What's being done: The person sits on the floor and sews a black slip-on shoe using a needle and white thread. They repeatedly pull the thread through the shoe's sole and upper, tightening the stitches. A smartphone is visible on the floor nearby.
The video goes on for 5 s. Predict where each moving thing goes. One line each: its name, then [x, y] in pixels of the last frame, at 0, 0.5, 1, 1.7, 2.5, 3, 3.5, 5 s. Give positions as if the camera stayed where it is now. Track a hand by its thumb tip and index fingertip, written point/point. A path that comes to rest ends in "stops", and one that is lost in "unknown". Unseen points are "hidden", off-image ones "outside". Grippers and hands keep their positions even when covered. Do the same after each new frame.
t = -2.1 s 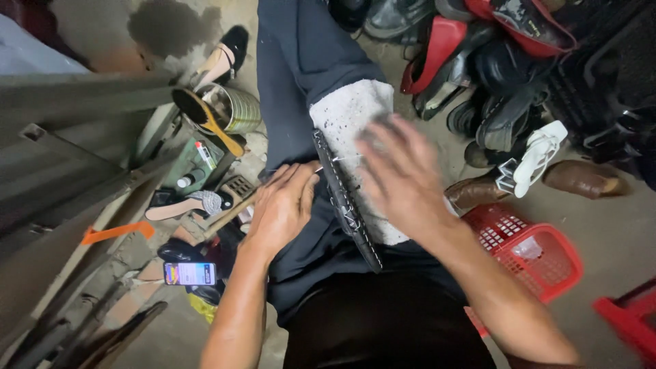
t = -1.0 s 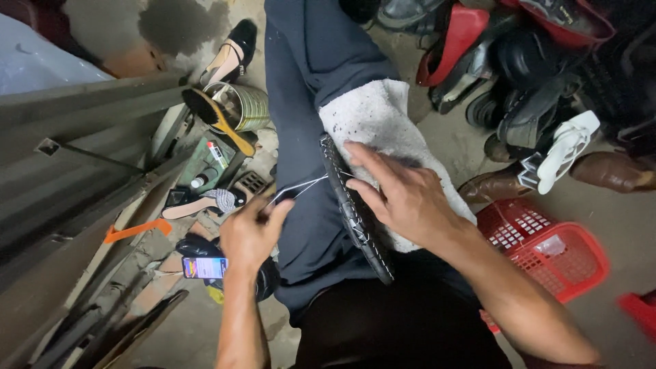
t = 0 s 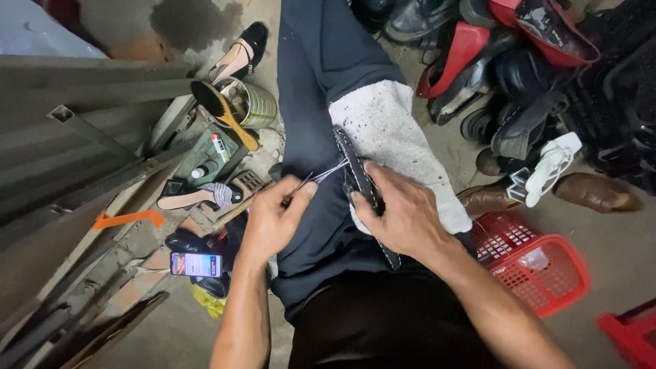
black sandal with white stitching: [365, 195] [365, 200] [371, 197] [372, 192] [371, 193] [368, 192] [369, 192] [378, 187]
white thread: [328, 172] [327, 179] [347, 163] [336, 178] [332, 174] [347, 164] [285, 209] [363, 171]
sewing awl needle: [301, 184] [311, 194] [313, 211] [316, 235] hidden hidden hidden [365, 191]
left hand: [307, 186]/[312, 201] [326, 198]/[318, 212] [342, 177]/[339, 160] [330, 240]/[331, 233] [254, 273]/[254, 273] [343, 181]/[351, 174] [344, 189]/[361, 168] [354, 204]/[371, 183]
right hand: [350, 192]/[363, 165] [360, 197]/[368, 172] [365, 191]/[373, 169] [366, 187]/[373, 167] [516, 145]/[507, 180] [379, 179]/[372, 158] [404, 210]/[390, 196] [391, 191]/[384, 182]

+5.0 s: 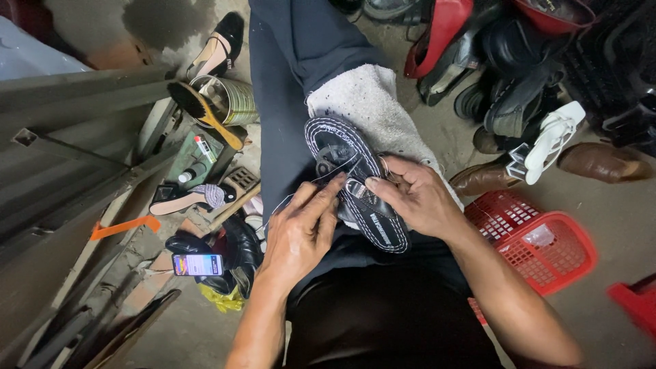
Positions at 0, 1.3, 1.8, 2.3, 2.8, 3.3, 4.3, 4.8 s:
black sandal with white stitching: [356, 184] [338, 184] [338, 203] [341, 205] [340, 204] [341, 200] [343, 191] [347, 194]
white thread: [336, 170] [344, 168] [325, 174] [334, 190] [338, 171] [295, 189] [311, 185] [317, 177]
sewing awl needle: [339, 192] [316, 185] [305, 182] [310, 184] [314, 176] [255, 212] [292, 208] [306, 188]
left hand: [330, 205]/[345, 183] [303, 180]/[328, 171] [298, 189]/[313, 179] [308, 181]/[314, 181] [313, 180]/[318, 174] [270, 216]/[255, 229] [305, 207]/[307, 218] [314, 190]/[301, 193]
right hand: [370, 188]/[363, 178] [328, 190]/[342, 176] [399, 151]/[403, 135] [352, 201]/[334, 196] [352, 177]/[340, 159] [349, 169]/[330, 164] [330, 191]/[339, 164] [344, 186]/[353, 169]

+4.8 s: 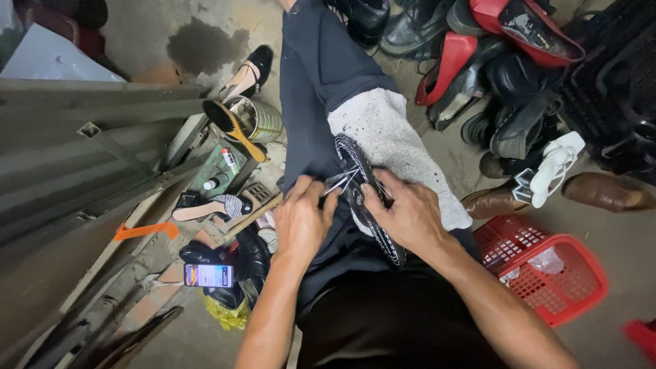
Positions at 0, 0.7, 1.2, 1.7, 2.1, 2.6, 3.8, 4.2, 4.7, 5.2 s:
black sandal with white stitching: [367, 198] [368, 194] [370, 196] [370, 196] [370, 196] [370, 196] [370, 188] [378, 182] [385, 173] [390, 173]
white thread: [339, 181] [323, 197] [337, 181] [355, 183] [373, 174] [340, 190] [383, 168] [407, 191] [348, 196] [352, 188]
left hand: [336, 193]/[324, 196] [270, 259]/[269, 257] [269, 304]/[270, 312] [266, 347]/[271, 368] [274, 324]/[272, 320] [336, 191]/[338, 172] [341, 184]/[356, 169] [351, 179]/[371, 164] [272, 254]/[259, 253] [351, 196]/[366, 175]
right hand: [365, 189]/[372, 176] [364, 191]/[377, 175] [465, 144]/[475, 168] [488, 132]/[490, 154] [551, 110]/[550, 135] [396, 167]/[394, 137] [407, 144]/[391, 159] [414, 179]/[404, 190] [400, 178]/[396, 166] [401, 180]/[394, 157]

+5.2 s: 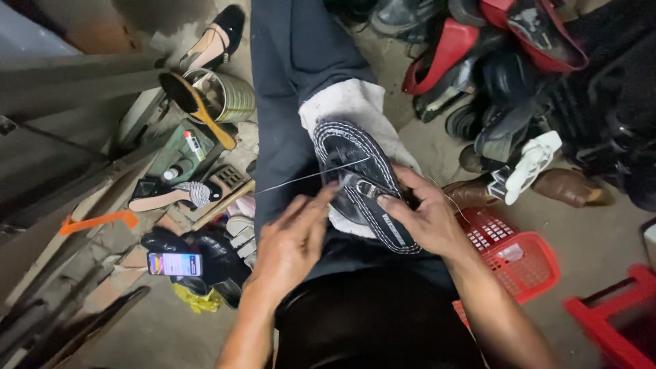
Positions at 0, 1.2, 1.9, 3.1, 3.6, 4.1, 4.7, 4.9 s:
black sandal with white stitching: [367, 187] [304, 305] outside [358, 333] [329, 298] [354, 219] [356, 213] [351, 244]
white thread: [313, 175] [313, 175] [313, 175] [404, 223] hidden hidden hidden hidden
sewing awl needle: hidden [291, 329] [356, 345] hidden hidden hidden hidden hidden
left hand: [324, 215]/[342, 194] [278, 328]/[290, 321] [319, 342]/[352, 343] [335, 283]/[363, 271] [314, 264]/[343, 252] [311, 261]/[341, 254] [314, 264]/[341, 256] [324, 269]/[347, 258]
right hand: [379, 198]/[373, 171] [344, 319]/[339, 272] outside/[407, 334] [457, 254]/[431, 242] unknown

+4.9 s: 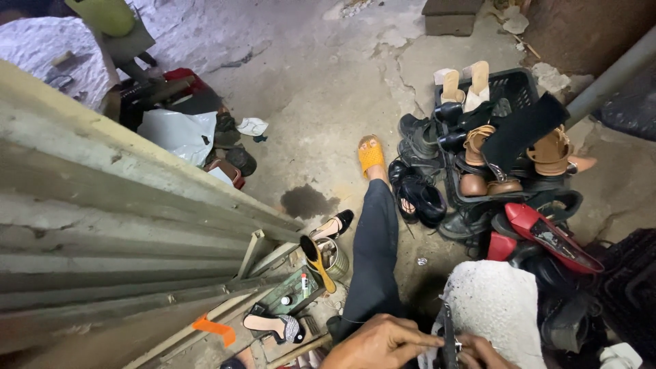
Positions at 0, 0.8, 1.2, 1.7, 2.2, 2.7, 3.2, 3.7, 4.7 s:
black sandal with white stitching: [448, 336] outside outside [443, 345] [450, 357] [450, 357] outside [458, 366] [453, 363]
white thread: hidden [453, 355] [452, 351] [437, 331] [386, 327] [416, 310] [433, 353] [439, 327] [375, 343]
sewing awl needle: hidden hidden [430, 347] [415, 330] [335, 339] [389, 330] outside [407, 326] outside
left hand: [430, 347]/[447, 342] outside [428, 352]/[435, 340] [426, 335]/[398, 343] [358, 341]/[329, 351] [401, 329]/[405, 319] outside [424, 319]/[415, 323] outside
right hand: [459, 355]/[454, 341] outside/[451, 348] [464, 361]/[449, 326] [452, 335]/[442, 303] [468, 352]/[457, 323] [488, 363]/[481, 368] [455, 366]/[455, 345] [461, 352]/[455, 343] [464, 354]/[463, 329]

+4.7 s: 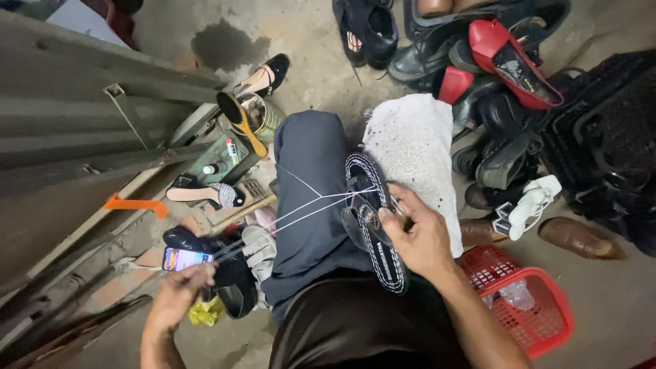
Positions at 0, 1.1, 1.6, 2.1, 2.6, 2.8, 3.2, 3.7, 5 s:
black sandal with white stitching: [373, 222] [375, 216] [369, 216] [369, 213] [370, 212] [372, 212] [385, 206] [388, 203] [378, 205]
white thread: [313, 203] [320, 213] [397, 186] [386, 206] [388, 210] [346, 184] [338, 194] stops
sewing awl needle: [218, 256] hidden hidden hidden hidden [319, 203] [367, 209] [382, 200] [362, 197]
left hand: [211, 271]/[216, 268] [119, 334]/[109, 341] [328, 219]/[323, 182] [336, 205]/[351, 194] [333, 207]/[350, 190] [327, 210]/[333, 179] [347, 227]/[366, 201] [367, 212]/[384, 200] [342, 207]/[364, 193]
right hand: [385, 213]/[390, 188] [375, 207]/[391, 172] [504, 187]/[488, 216] [392, 220]/[387, 212] [408, 241]/[402, 236] [371, 235]/[389, 195] [396, 217]/[391, 202] [400, 216]/[394, 195] [384, 213]/[385, 188]

